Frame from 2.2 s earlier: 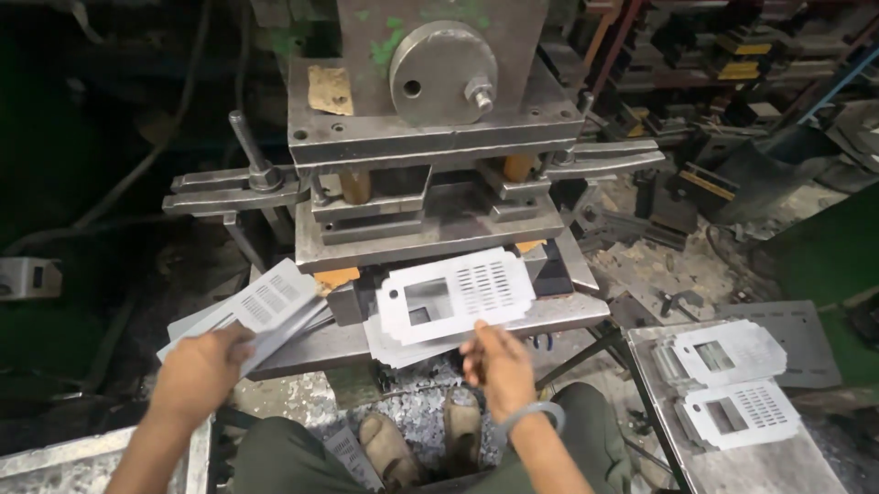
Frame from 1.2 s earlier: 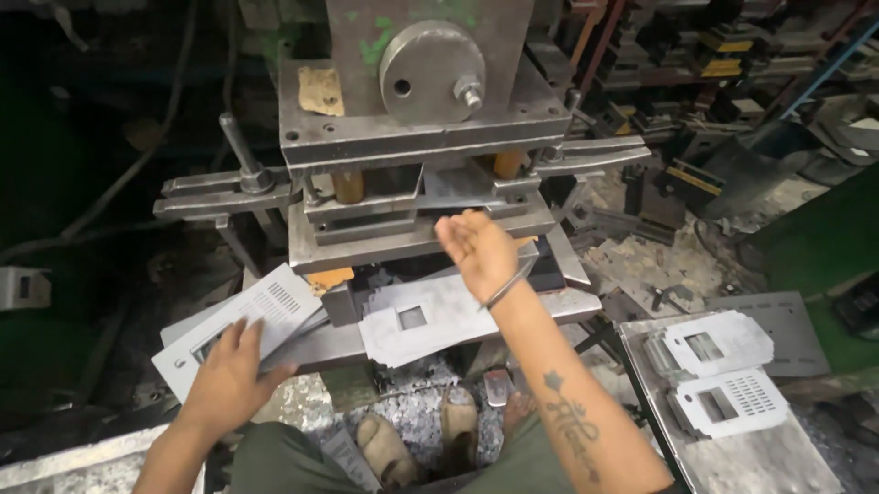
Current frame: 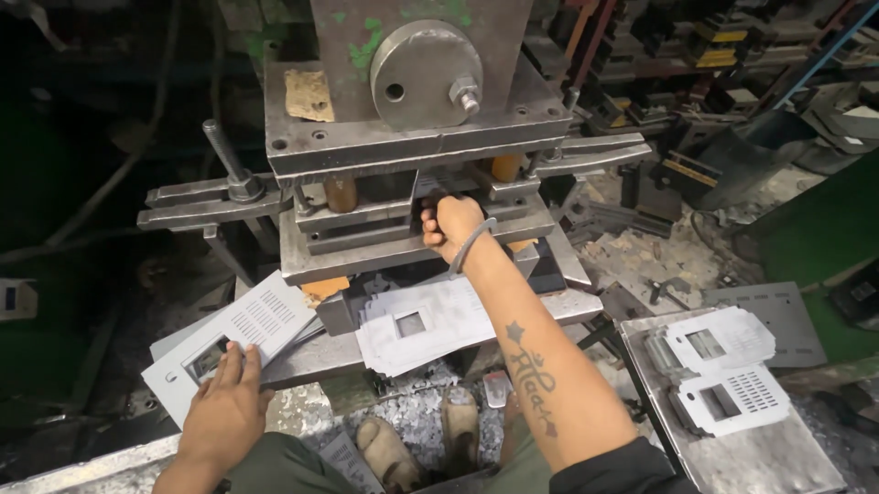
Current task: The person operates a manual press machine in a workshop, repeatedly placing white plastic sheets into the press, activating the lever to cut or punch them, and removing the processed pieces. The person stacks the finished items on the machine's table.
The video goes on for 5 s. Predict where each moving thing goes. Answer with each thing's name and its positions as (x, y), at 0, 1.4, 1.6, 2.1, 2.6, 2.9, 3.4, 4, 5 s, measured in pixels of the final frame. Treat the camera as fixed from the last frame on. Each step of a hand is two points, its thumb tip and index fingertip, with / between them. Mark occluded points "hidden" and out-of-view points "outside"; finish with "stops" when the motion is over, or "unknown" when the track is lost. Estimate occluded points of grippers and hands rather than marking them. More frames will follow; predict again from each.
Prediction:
white slotted sheet: (430, 188) (430, 318) (430, 318) (430, 318) (430, 318) (430, 318) (430, 318) (430, 318) hidden
white slotted sheet: (231, 344) (225, 348) (226, 348) (243, 405) (425, 306) (440, 191) (426, 184) (430, 187) (437, 316)
white slotted sheet: hidden hidden hidden (228, 342) (228, 342) (228, 342) (228, 342) (228, 342) (255, 392)
left hand: (269, 393)/(248, 346) (216, 401)/(201, 382) (224, 387)/(200, 379) (261, 444)/(249, 435) (295, 390)/(289, 369) (285, 402)/(256, 364) (234, 387)/(232, 367) (240, 383)/(234, 360) (262, 443)/(243, 419)
right hand: (437, 209)/(429, 205) (452, 366)/(442, 384) (427, 394)/(417, 409) (415, 435)/(406, 441) (441, 314)/(429, 313) (451, 226)/(442, 232) (442, 195)/(430, 199) (433, 205)/(423, 202) (474, 341)/(465, 358)

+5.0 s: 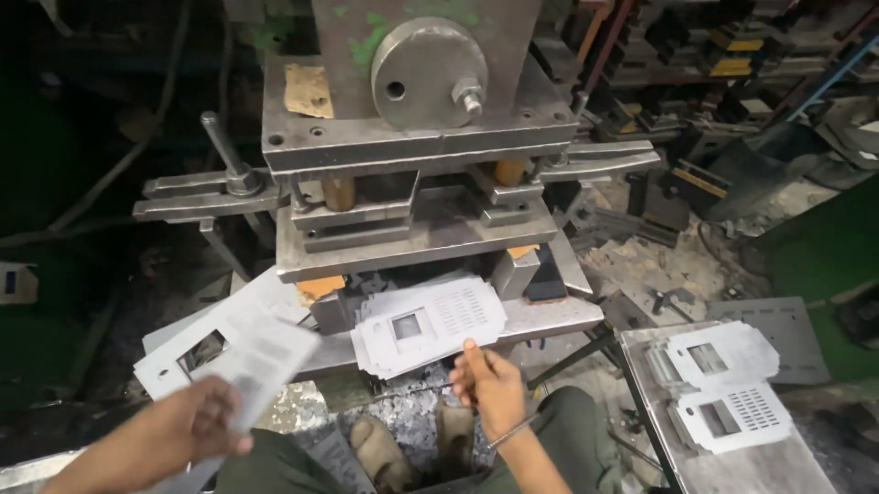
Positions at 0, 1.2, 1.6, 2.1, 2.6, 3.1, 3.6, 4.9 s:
white slotted sheet: (247, 391) (380, 358) (445, 335) (440, 189) (440, 189) (436, 189) (433, 204) (417, 352)
white slotted sheet: (220, 339) (220, 339) (220, 339) (220, 339) (220, 339) (220, 339) (220, 339) (431, 278)
left hand: (253, 443)/(235, 418) (335, 384)/(327, 379) (296, 354)/(301, 345) (252, 375)/(233, 357) (251, 373)/(234, 362) (253, 371)/(235, 362) (252, 374)/(236, 363) (316, 373)/(277, 324)
right hand: (471, 349)/(462, 366) (427, 368)/(426, 374) (458, 350)/(444, 354) (444, 218)/(432, 224) (448, 213)/(438, 211) (440, 210)/(436, 210) (448, 214)/(436, 207) (450, 299)/(439, 300)

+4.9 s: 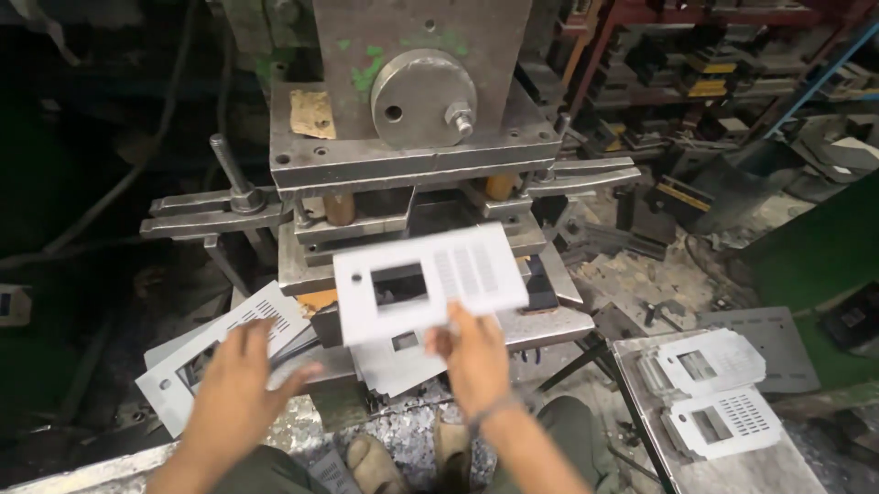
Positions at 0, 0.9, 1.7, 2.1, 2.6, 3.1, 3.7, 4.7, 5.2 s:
white slotted sheet: (429, 281) (435, 198) (431, 201) (428, 211) (432, 311) (428, 333) stops
white slotted sheet: (222, 353) (222, 353) (222, 353) (222, 353) (229, 334) (286, 434) (439, 238) (432, 199) (434, 209)
left hand: (317, 375)/(279, 327) (241, 362)/(244, 351) (240, 361)/(244, 353) (236, 364)/(243, 352) (243, 371)/(234, 359) (264, 476)/(251, 469) (292, 361)/(260, 334) (289, 403)/(254, 347) (269, 391)/(255, 346)
right hand: (447, 302)/(436, 304) (446, 218)/(437, 218) (432, 218)/(428, 221) (430, 211)/(426, 213) (464, 334)/(458, 344) (368, 450)/(361, 454) (456, 252)/(447, 256) (434, 221)/(431, 220) (441, 222)/(435, 217)

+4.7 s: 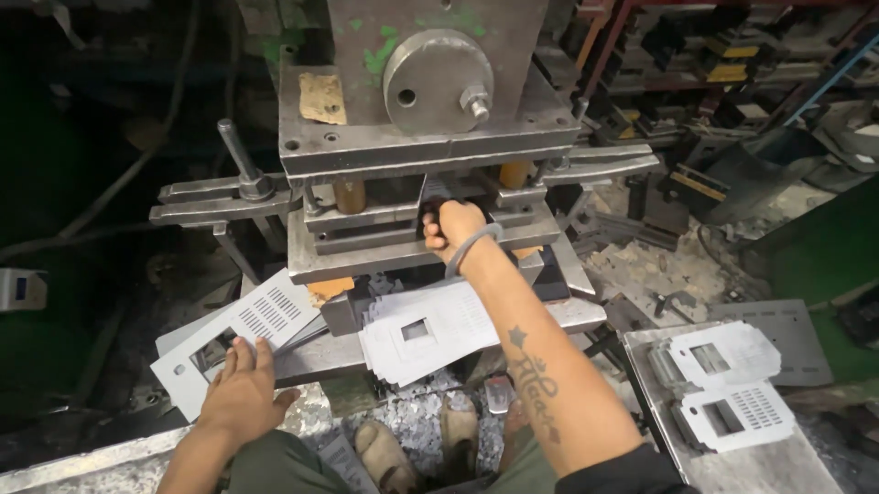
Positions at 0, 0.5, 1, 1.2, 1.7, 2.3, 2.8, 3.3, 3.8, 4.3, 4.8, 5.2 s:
white slotted sheet: (435, 188) (437, 198) (432, 240) (440, 308) (436, 324) (436, 324) (436, 324) (436, 324) (436, 324) (436, 324) hidden hidden
white slotted sheet: (236, 339) (236, 339) (236, 333) (229, 330) (354, 412) (452, 196) (442, 187) (440, 190) (439, 201) (427, 222) (439, 324) (439, 324)
white slotted sheet: hidden hidden hidden hidden (240, 334) (240, 334) (240, 334) (240, 334) (240, 334) (231, 324) (293, 409) (431, 322)
left hand: (294, 396)/(257, 341) (274, 385)/(258, 339) (247, 370)/(251, 353) (238, 365)/(226, 348) (348, 472)/(349, 435) (265, 366)/(259, 339) (259, 370)/(258, 343) (259, 371)/(258, 344) (260, 369)/(258, 343) (242, 371)/(238, 351) (279, 485)/(268, 457) (340, 400)/(319, 352)
right hand: (438, 210)/(434, 209) (445, 212)/(438, 206) (469, 250)/(462, 263) (476, 330)/(468, 345) (383, 429)/(377, 420) (454, 230)/(449, 234) (456, 204)/(443, 206) (440, 209)/(437, 210) (447, 217)/(440, 209) (456, 229)/(449, 236) (428, 416)/(414, 425) (453, 340)/(440, 338)

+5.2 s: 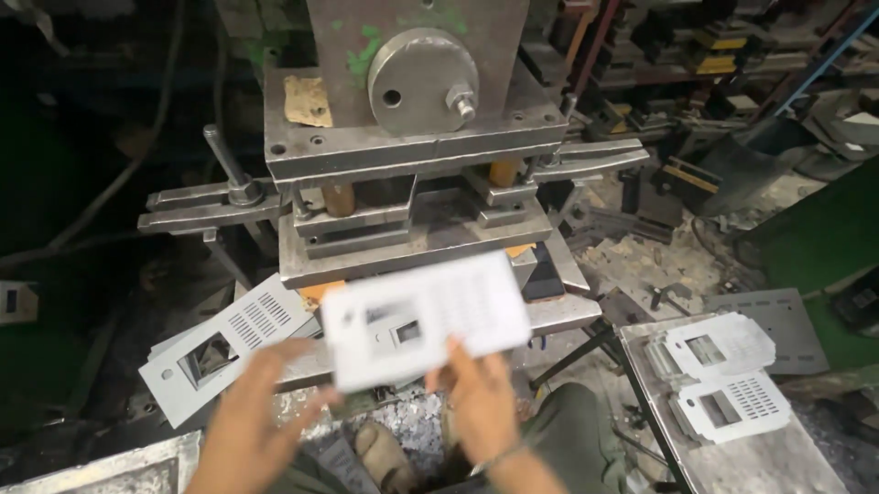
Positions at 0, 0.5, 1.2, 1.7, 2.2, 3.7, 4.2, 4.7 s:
white slotted sheet: (426, 320) (440, 184) (436, 186) (435, 184) (433, 198) (434, 323) stops
white slotted sheet: (227, 347) (227, 347) (227, 347) (227, 347) (227, 347) (444, 185) (433, 181) (433, 189)
left hand: (335, 400)/(314, 351) (283, 389)/(244, 337) (281, 393)/(245, 340) (272, 382)/(246, 339) (251, 379)/(243, 338) (287, 374)/(251, 338) (284, 392)/(242, 340) (286, 393)/(245, 341)
right hand: (449, 337)/(436, 336) (443, 214)/(432, 219) (441, 208)/(433, 204) (441, 206)/(431, 203) (436, 197)/(433, 197) (454, 226)/(450, 229) (448, 198)/(436, 199) (441, 209)/(436, 205)

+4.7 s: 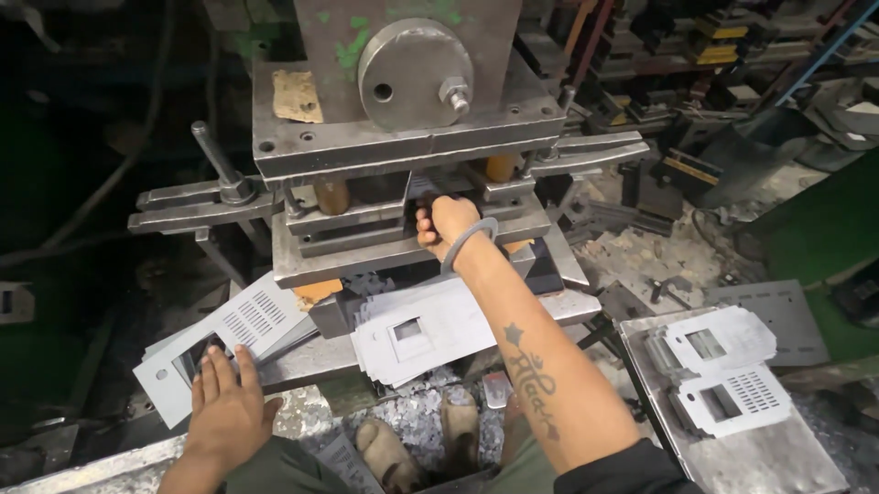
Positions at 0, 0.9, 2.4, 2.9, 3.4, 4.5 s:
white slotted sheet: (423, 188) (428, 192) (427, 328) stops
white slotted sheet: (222, 346) (222, 346) (427, 227) (429, 194) (424, 186) (420, 183)
left hand: (277, 399)/(234, 347) (227, 396)/(237, 344) (268, 387)/(218, 345) (267, 393)/(214, 346) (264, 395)/(215, 345) (262, 399)/(214, 345)
right hand: (432, 208)/(427, 204) (434, 203)/(429, 202) (464, 230)/(456, 230) (446, 217)/(438, 217) (439, 202)/(426, 204) (429, 208)/(420, 209)

